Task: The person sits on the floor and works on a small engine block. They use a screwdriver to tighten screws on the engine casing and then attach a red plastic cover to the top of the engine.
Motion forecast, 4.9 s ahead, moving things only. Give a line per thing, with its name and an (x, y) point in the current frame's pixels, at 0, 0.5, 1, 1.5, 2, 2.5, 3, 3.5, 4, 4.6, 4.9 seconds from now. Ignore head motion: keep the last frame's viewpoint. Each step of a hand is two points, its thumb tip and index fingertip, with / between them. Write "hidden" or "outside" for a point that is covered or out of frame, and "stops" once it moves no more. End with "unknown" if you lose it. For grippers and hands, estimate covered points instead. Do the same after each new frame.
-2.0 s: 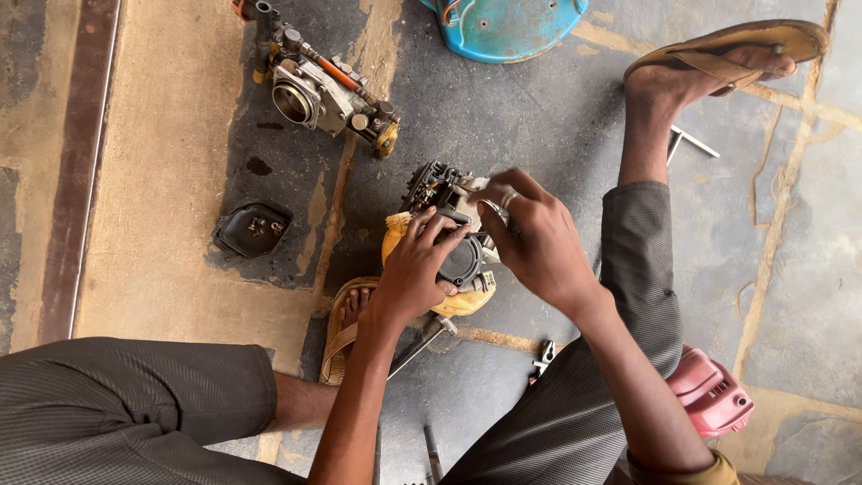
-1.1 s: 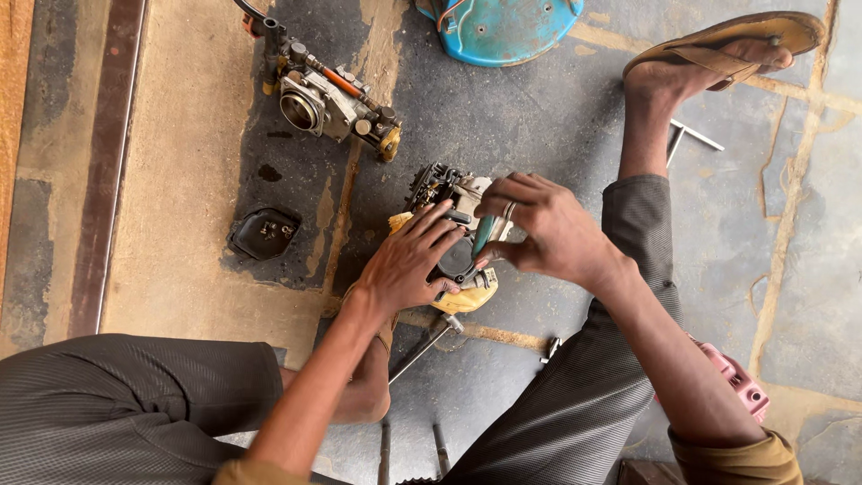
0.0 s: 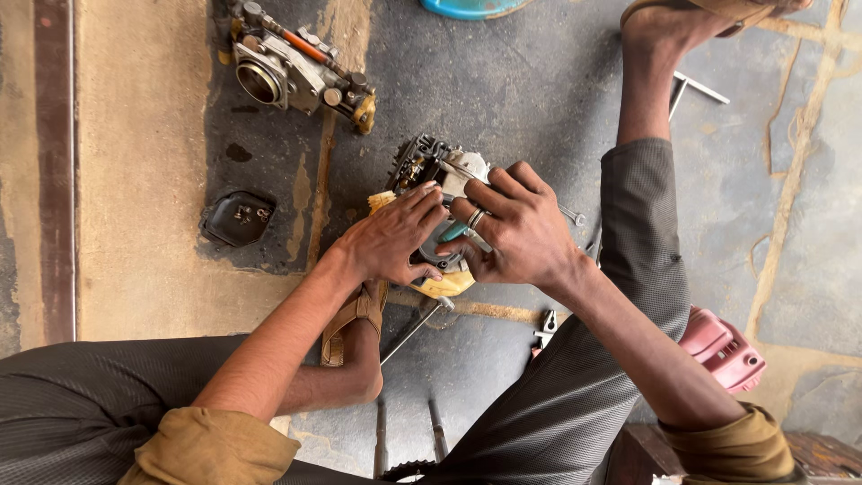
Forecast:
small engine with yellow fuel tank: (434, 216) (433, 216) (430, 217) (432, 217) (431, 217) (428, 215) (421, 216) (412, 218) stops
teal-handled screwdriver: (455, 232) (466, 216) (489, 179) (485, 225) (488, 225) (467, 240) (456, 240) (445, 267) (444, 279) (449, 279) (447, 252)
left hand: (436, 281)/(438, 205) (435, 280)/(438, 211) (433, 273)/(442, 200) (433, 272)/(446, 202) (436, 271)/(446, 202) (442, 262)/(450, 222) (441, 253)/(440, 245) (435, 260)/(456, 245) (439, 255)/(450, 252) (442, 262)/(450, 249) (443, 263)/(451, 251)
right hand: (456, 246)/(463, 209) (445, 244)/(479, 204) (464, 209)/(487, 173) (459, 240)/(480, 218) (463, 241)/(481, 218) (458, 251)/(449, 202) (443, 259)/(464, 290) (457, 284)/(464, 257) (450, 269)/(466, 258) (475, 286)/(461, 273) (462, 267)/(457, 253)

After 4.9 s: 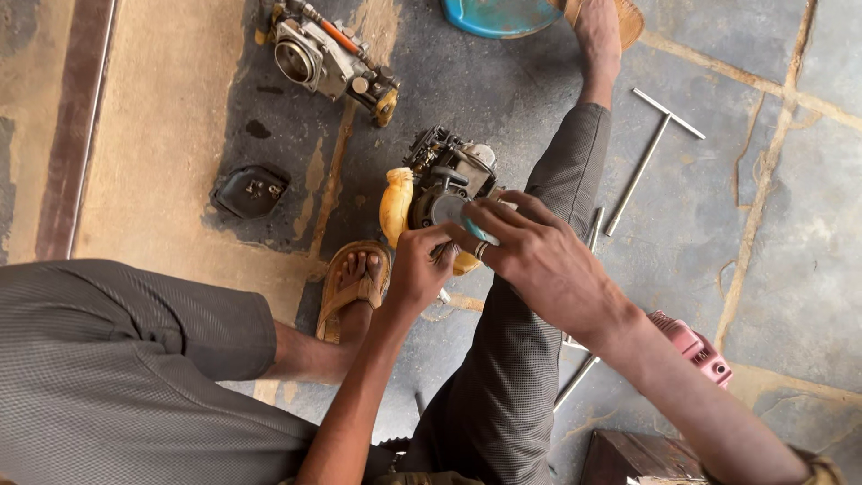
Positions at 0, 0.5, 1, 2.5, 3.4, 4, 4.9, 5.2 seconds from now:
small engine with yellow fuel tank: (439, 197) (439, 197) (439, 197) (439, 197) (439, 197) (456, 203) (460, 216) (452, 216)
teal-handled screwdriver: (474, 226) (471, 252) (462, 220) (466, 249) (456, 243) (466, 221) (494, 251) (487, 250)
left hand: (458, 247)/(467, 236) (458, 247)/(466, 233) (455, 246)/(463, 232) (452, 244)/(465, 227) (454, 245)/(460, 230) (452, 255)/(441, 193) (477, 273)/(434, 189) (489, 263)/(436, 191)
right hand: (488, 241)/(483, 228) (459, 241)/(454, 214) (487, 244)/(471, 232) (489, 243)/(485, 235) (498, 254)/(453, 236) (483, 237)/(473, 220) (504, 265)/(502, 248) (536, 265)/(523, 258)

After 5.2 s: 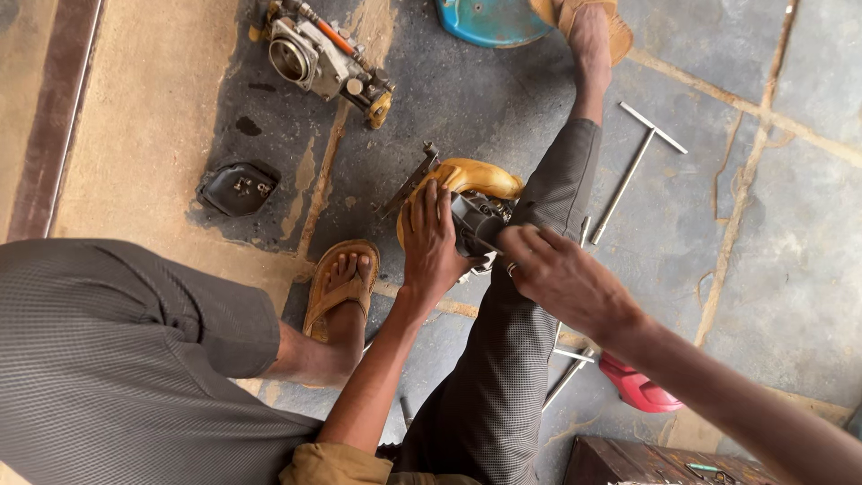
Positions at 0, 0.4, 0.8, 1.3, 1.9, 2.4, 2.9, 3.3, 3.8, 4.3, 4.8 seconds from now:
teal-handled screwdriver: (492, 247) (490, 256) (492, 258) (492, 263) (480, 268) (503, 263) (497, 242) (495, 239) (495, 240) (491, 240) (510, 233)
right hand: (539, 261)/(527, 255) (515, 275)/(541, 282) (513, 274)/(528, 279) (514, 287)/(515, 291) (505, 293)/(481, 253) (527, 302)/(511, 271) (522, 280)/(511, 239) (523, 268)/(512, 239) (520, 270)/(509, 239) (524, 268)/(505, 241) (527, 243)/(510, 222)

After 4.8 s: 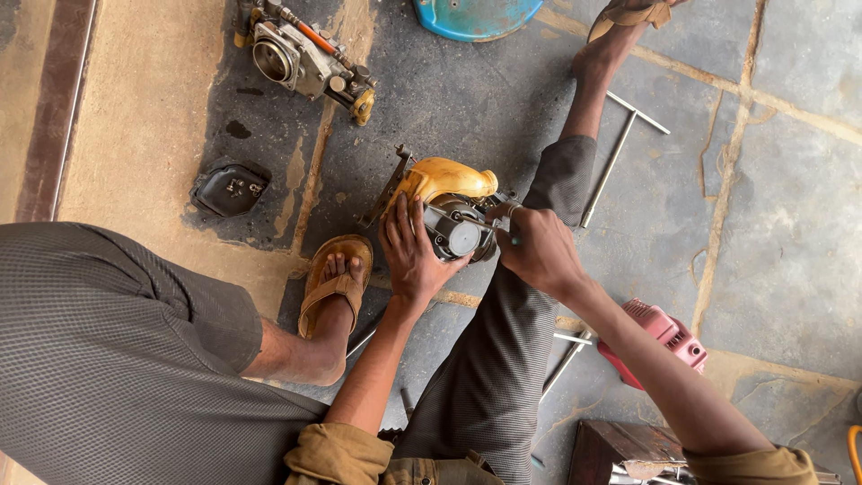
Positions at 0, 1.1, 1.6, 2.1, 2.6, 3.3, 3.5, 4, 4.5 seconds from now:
small engine with yellow fuel tank: (440, 210) (441, 210) (439, 208) (439, 209) (440, 208) (427, 197) stops
teal-handled screwdriver: (494, 226) (504, 248) (513, 248) (507, 256) (514, 245) (480, 227) (501, 228) stops
left hand: (469, 251)/(414, 197) (472, 231)/(451, 202) (464, 223)/(458, 206) (465, 226)/(455, 207) (463, 224)/(454, 209) (442, 208)/(435, 195) (449, 208)/(442, 195) (454, 206)/(447, 195) (458, 209)/(448, 194)
right hand: (511, 236)/(494, 216) (533, 224)/(527, 224) (511, 253)/(523, 225) (512, 246)/(522, 226) (517, 253)/(524, 234) (479, 237)/(482, 205) (493, 234)/(518, 215) (490, 232)/(496, 222) (489, 234)/(505, 217)

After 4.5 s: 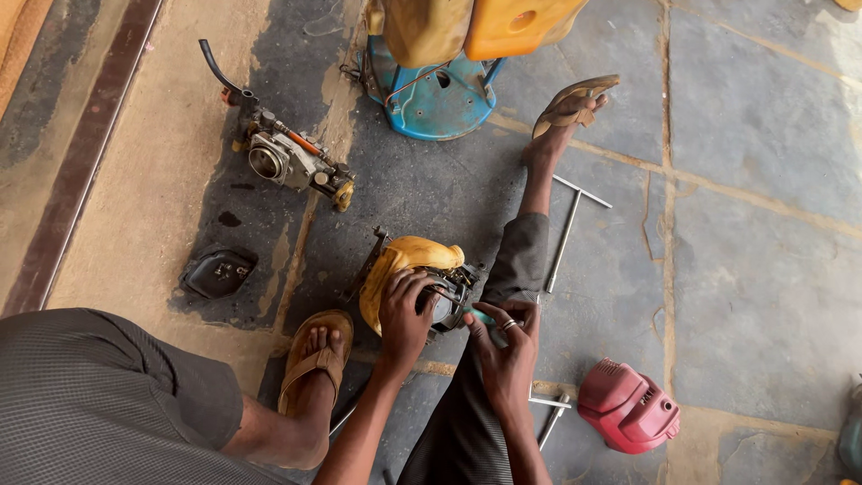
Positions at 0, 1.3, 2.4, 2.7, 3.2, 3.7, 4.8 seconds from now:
right hand: (468, 319)/(482, 301) (480, 316)/(485, 300) (480, 317)/(479, 294) (475, 318)/(492, 295) (486, 310)/(489, 289) (483, 311)/(488, 291) (480, 317)/(475, 307)

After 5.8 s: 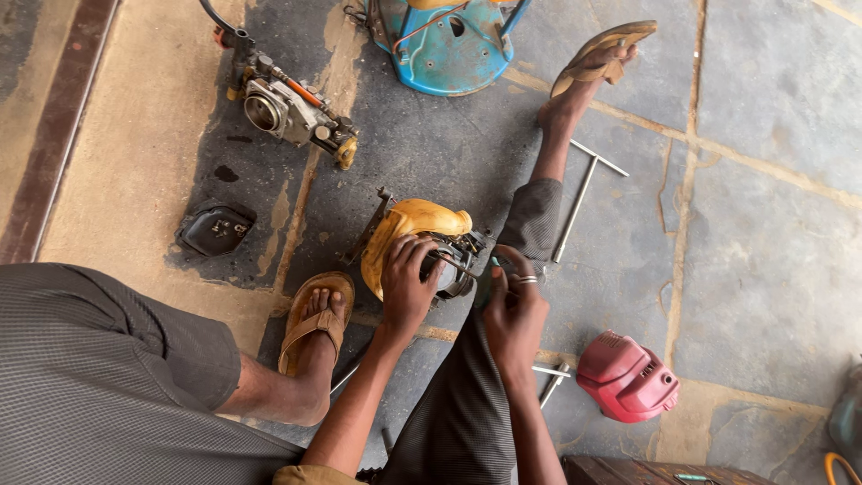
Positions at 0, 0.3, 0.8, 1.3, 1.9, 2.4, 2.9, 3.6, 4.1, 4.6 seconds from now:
teal-handled screwdriver: (486, 276) (484, 283) (456, 275) (470, 297) (455, 298) (458, 287) (453, 284) (472, 288) (471, 284) (451, 293)
left hand: (445, 261)/(432, 245) (454, 297)/(434, 239) (434, 305)/(434, 239) (439, 304)/(437, 243) (433, 308)/(436, 247) (433, 312)/(433, 250) (431, 310)/(434, 252) (443, 310)/(435, 248) (448, 311)/(438, 248) (445, 317)/(425, 260)
right hand: (494, 271)/(498, 250) (475, 296)/(480, 254) (491, 296)/(466, 279) (447, 281)/(464, 310) (435, 323)/(438, 326) (441, 312)/(464, 329) (449, 291)/(465, 317) (445, 301)/(454, 294) (448, 287)/(455, 292) (435, 321)/(462, 335)

